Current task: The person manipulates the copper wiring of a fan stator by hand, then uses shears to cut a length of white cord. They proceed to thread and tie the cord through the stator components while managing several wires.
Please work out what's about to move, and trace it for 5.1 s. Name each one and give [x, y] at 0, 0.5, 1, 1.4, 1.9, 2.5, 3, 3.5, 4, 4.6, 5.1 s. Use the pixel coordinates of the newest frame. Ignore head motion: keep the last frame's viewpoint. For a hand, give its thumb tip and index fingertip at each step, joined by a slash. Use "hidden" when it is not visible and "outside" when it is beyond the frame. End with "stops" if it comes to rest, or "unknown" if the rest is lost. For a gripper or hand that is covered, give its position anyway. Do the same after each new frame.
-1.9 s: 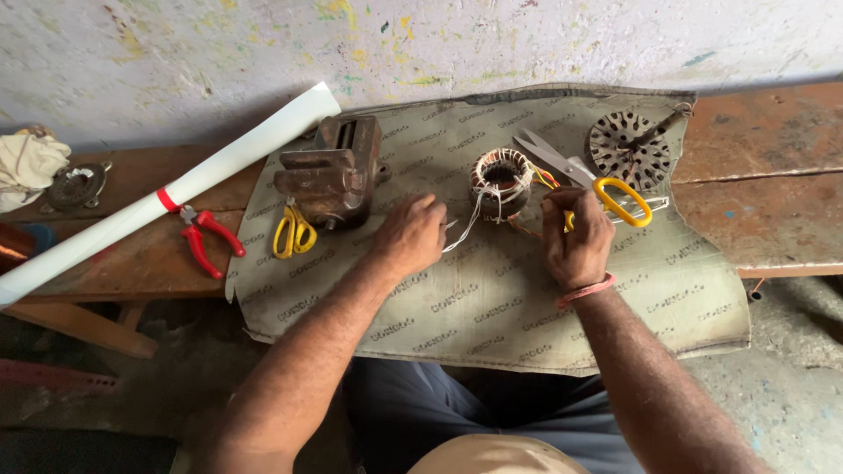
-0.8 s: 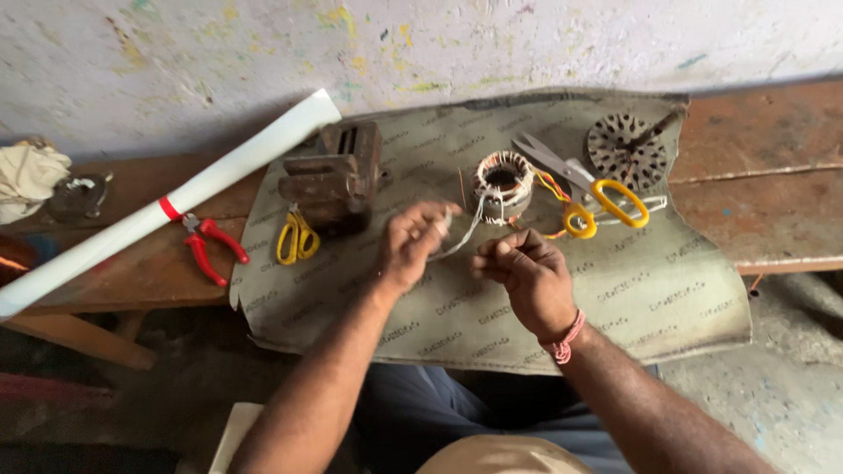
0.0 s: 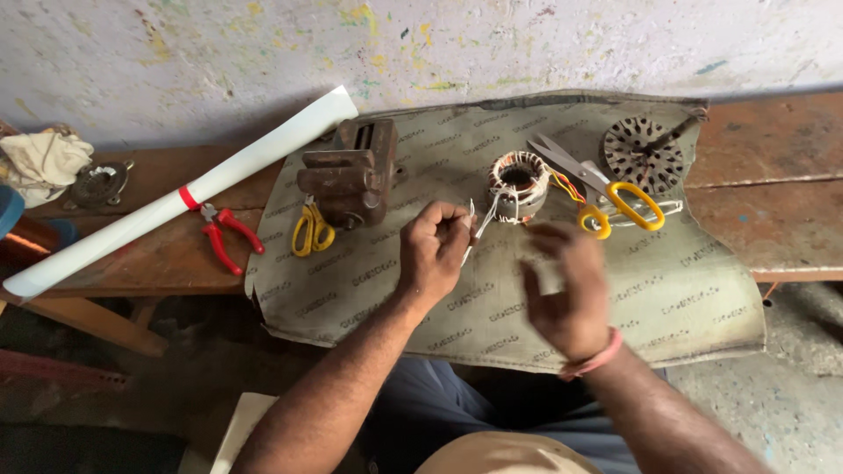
thin copper wire piece: [499, 240] [483, 240] [488, 243] [495, 244] [492, 247] [490, 251] [484, 272] stops
left hand: [465, 221]/[466, 225] [469, 235]/[467, 232] [480, 251]/[478, 245] [495, 260]/[489, 243] [485, 251]/[480, 255] [468, 239]/[465, 243] [462, 234]/[459, 237] [468, 239]/[466, 241] [478, 248]/[476, 254] [470, 238]/[469, 240] [476, 241]/[474, 243]
right hand: [530, 261]/[540, 239] [494, 255]/[497, 248] [501, 244]/[493, 241] [503, 244]/[499, 248] [501, 249]/[498, 255] [520, 259]/[511, 260] [509, 294]/[502, 288] [504, 289]/[497, 281] [497, 285]/[491, 274] [512, 288]/[509, 286] [507, 283]/[503, 280]

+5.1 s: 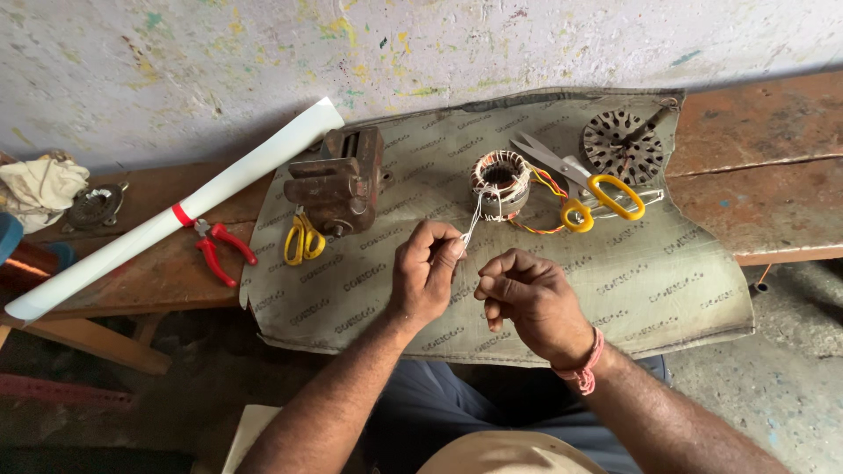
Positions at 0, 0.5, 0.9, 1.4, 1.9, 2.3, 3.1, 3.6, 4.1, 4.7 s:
white cord: [469, 234] [467, 238] [470, 228] [478, 215] [475, 243] [477, 245] [481, 225] [475, 223] [465, 225] [474, 226]
thin copper wire piece: [474, 266] [475, 260] [474, 258] [486, 243] [483, 246] [482, 238] [487, 240] [483, 235] [487, 224] [476, 229]
left hand: [459, 240]/[457, 242] [454, 231]/[453, 233] [461, 236]/[460, 239] [476, 241]/[483, 238] [474, 235]/[477, 241] [475, 232]/[479, 234] [480, 253]/[476, 244] [474, 247]/[468, 242] [453, 237]/[449, 244] [465, 238]/[462, 242]
right hand: [492, 279]/[488, 277] [495, 271]/[492, 270] [490, 267]/[488, 266] [492, 245]/[500, 237] [490, 258]/[495, 250] [479, 264]/[486, 230] [503, 242]/[494, 245] [500, 237]/[492, 235] [526, 207]/[519, 210] [483, 224]/[483, 225]

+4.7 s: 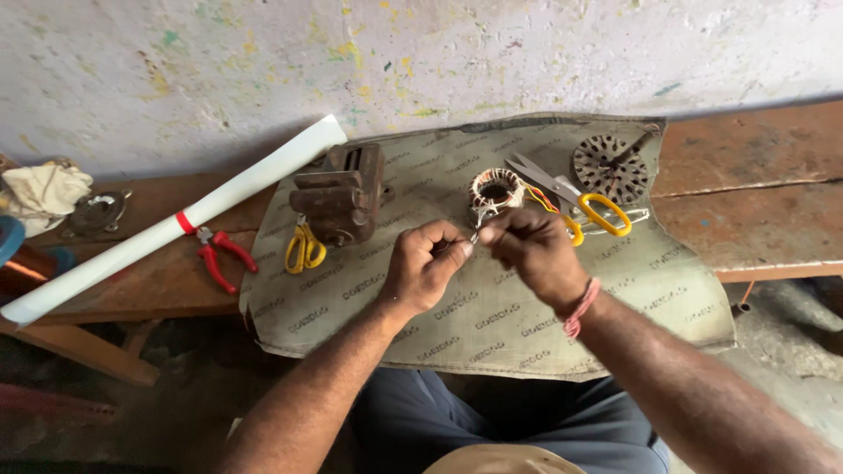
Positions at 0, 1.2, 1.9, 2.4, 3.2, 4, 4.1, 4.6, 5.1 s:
thin copper wire piece: [478, 237] [492, 240] [485, 236] [483, 244] [491, 250] [490, 253] [491, 245] [492, 256] [491, 257]
left hand: [468, 245]/[465, 248] [476, 246]/[473, 249] [473, 247]/[471, 247] [483, 256]/[483, 252] [481, 258]/[479, 258] stops
right hand: [484, 232]/[484, 234] [504, 243]/[505, 235] [494, 235]/[496, 228] [508, 256]/[484, 238] [504, 256]/[499, 251] [505, 253]/[495, 256] [504, 251]/[497, 250] [503, 260]/[502, 246] [499, 263]/[494, 250]

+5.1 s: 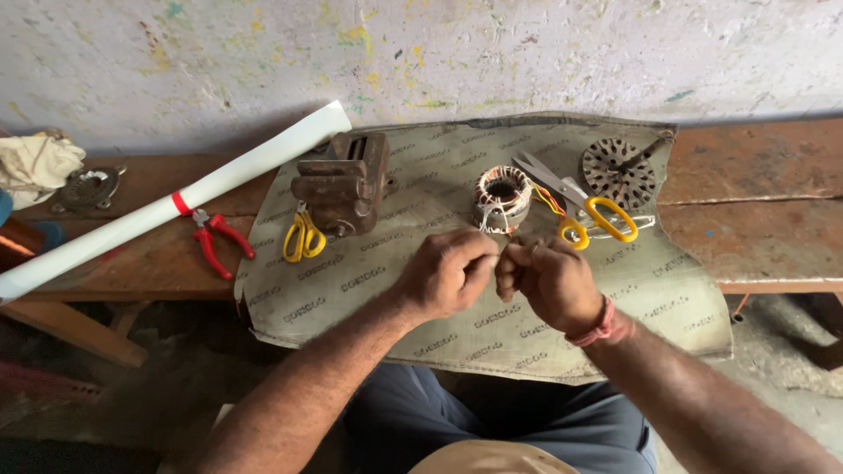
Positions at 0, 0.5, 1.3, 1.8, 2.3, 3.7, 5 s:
white cord: [485, 221] [485, 224] [482, 229] [483, 232] [465, 251] [474, 251] [504, 279]
thin copper wire piece: [501, 255] [502, 259] [497, 269] [504, 268] hidden [527, 312] [541, 264]
left hand: [491, 257]/[489, 257] [491, 261]/[492, 260] [487, 268]/[484, 270] [490, 273]/[486, 274] [440, 227]/[440, 230] [462, 211]/[459, 218] [473, 211]/[468, 217]
right hand: [508, 261]/[503, 247] [505, 266]/[511, 262] [518, 277]/[514, 276] [512, 266]/[522, 257] [520, 255]/[515, 237] [543, 308]/[547, 307] [540, 260]/[541, 266]

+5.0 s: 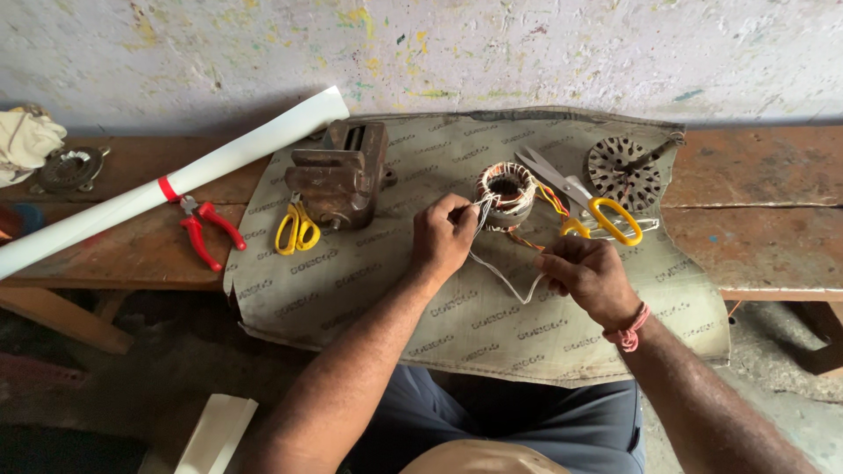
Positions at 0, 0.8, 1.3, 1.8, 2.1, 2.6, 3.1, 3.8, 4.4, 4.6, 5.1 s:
white cord: [503, 278] [502, 277] [505, 276] [505, 278] [511, 283] [512, 283] [513, 283] [526, 270] [508, 179] [512, 182] [515, 199]
thin copper wire piece: [541, 263] [538, 257] [538, 237] [512, 227] [507, 196] hidden hidden hidden hidden hidden hidden
left hand: [473, 206]/[468, 212] [474, 207]/[469, 212] [481, 221]/[472, 222] [485, 224]/[477, 224] [486, 226]/[477, 223] [483, 224]/[474, 225] [491, 226]/[475, 229] [511, 227]/[510, 234] [500, 225]/[483, 224] [503, 224]/[489, 225] [515, 216]/[504, 219]
right hand: [541, 259]/[541, 265] [540, 250]/[542, 259] [541, 228]/[549, 229] [520, 219]/[526, 214] [510, 184]/[494, 176] [508, 187]/[508, 188] [496, 180]/[494, 177] [506, 193]/[495, 189] [552, 116]/[557, 117] [553, 151]/[558, 142] [520, 202]/[516, 181]

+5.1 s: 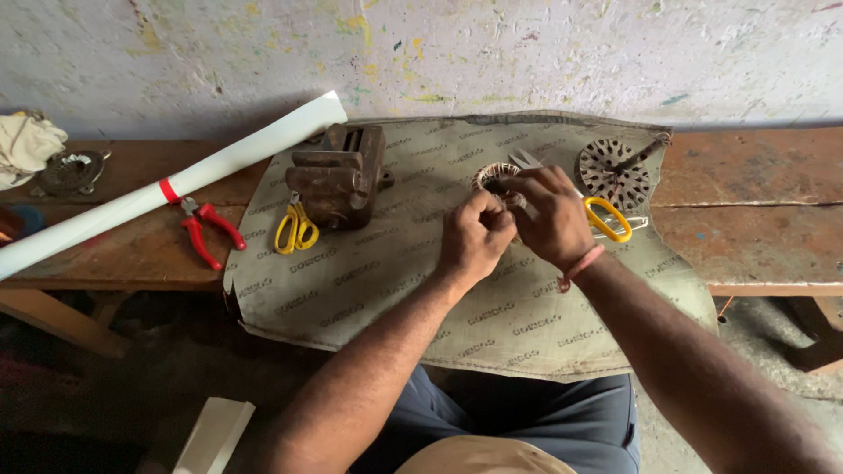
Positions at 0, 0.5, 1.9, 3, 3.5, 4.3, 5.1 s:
white cord: [507, 199] [519, 195] [495, 240] [500, 230] [501, 242] [494, 257] [543, 111]
thin copper wire piece: hidden hidden hidden [501, 253] [506, 233] [497, 223] hidden
left hand: [507, 216]/[498, 218] [484, 210]/[489, 184] [489, 203]/[491, 194] [483, 197]/[488, 190] [495, 208]/[492, 193] [497, 207]/[491, 195] [491, 206]/[485, 194]
right hand: [512, 202]/[508, 181] [514, 191]/[511, 184] [502, 230]/[492, 215] [504, 254]/[499, 249] [513, 251]/[510, 240] [510, 259]/[503, 240] outside

